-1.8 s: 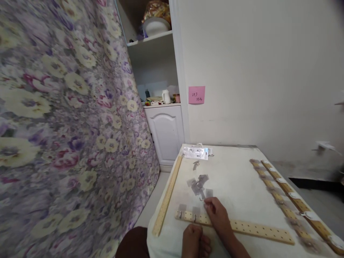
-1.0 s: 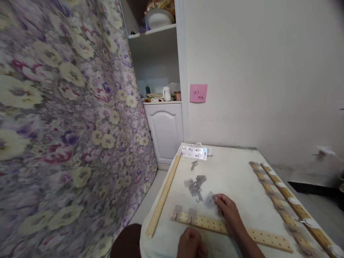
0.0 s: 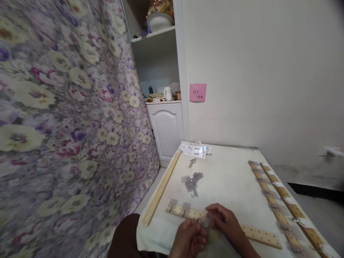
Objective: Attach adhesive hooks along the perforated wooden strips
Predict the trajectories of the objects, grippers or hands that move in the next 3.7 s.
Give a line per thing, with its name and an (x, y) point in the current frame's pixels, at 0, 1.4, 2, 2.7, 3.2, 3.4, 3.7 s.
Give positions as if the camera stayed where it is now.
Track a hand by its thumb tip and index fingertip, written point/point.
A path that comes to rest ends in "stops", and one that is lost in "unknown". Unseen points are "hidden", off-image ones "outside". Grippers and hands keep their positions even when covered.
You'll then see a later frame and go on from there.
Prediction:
clear adhesive hook: (206, 221) (200, 214) stops
left hand: (203, 222)/(199, 227) (196, 220)/(198, 224) (196, 220)/(199, 223) (197, 220)/(200, 224) stops
right hand: (211, 214)/(208, 212) (202, 208)/(197, 206) (202, 209)/(198, 206) (202, 212)/(198, 207) stops

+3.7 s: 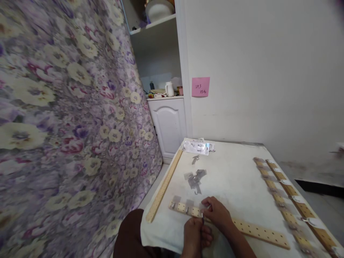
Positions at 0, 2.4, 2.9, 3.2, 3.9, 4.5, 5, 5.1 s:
clear adhesive hook: (197, 189) (217, 199) (214, 198) (213, 204) (222, 219) (220, 216) stops
left hand: (202, 217)/(204, 223) (221, 222)/(219, 228) (214, 205)/(210, 206) (214, 208)/(211, 212) (225, 225)/(222, 230) (219, 221)/(218, 227) (219, 221)/(220, 226) (219, 222)/(221, 226)
right hand: (205, 211)/(203, 205) (223, 201)/(223, 200) (219, 204)/(219, 204) (219, 213)/(219, 212) (220, 214)/(224, 216) (223, 211)/(222, 212) stops

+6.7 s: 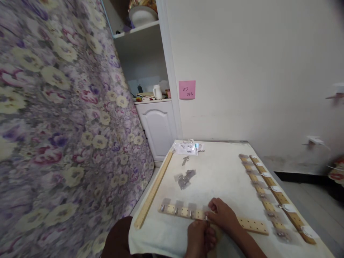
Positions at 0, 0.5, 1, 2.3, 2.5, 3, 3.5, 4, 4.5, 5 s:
clear adhesive hook: hidden hidden hidden (180, 178) (180, 178) (184, 177) (187, 176) (215, 201) (215, 204) (215, 206)
left hand: (207, 222)/(210, 226) (209, 223)/(210, 227) (210, 231)/(211, 235) (205, 235)/(203, 238) (181, 184)/(181, 189) (181, 176)/(182, 178) (183, 176)/(184, 178) (213, 201)/(213, 205) (222, 204)/(220, 214) (207, 204)/(210, 209)
right hand: (210, 214)/(212, 210) (210, 215)/(209, 206) (210, 215)/(208, 204) (217, 226)/(213, 213) (219, 213)/(217, 209) (219, 210)/(217, 208) (220, 209)/(218, 207) (221, 196)/(217, 202) (221, 213)/(219, 211) (218, 203)/(217, 204)

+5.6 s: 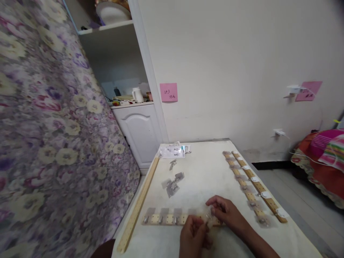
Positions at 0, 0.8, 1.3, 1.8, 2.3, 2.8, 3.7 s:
left hand: (207, 222)/(203, 227) (213, 225)/(212, 235) (208, 227)/(212, 232) stops
right hand: (210, 209)/(208, 206) (212, 213)/(203, 209) (210, 213)/(202, 208) (210, 215)/(203, 209) (210, 216)/(203, 209) stops

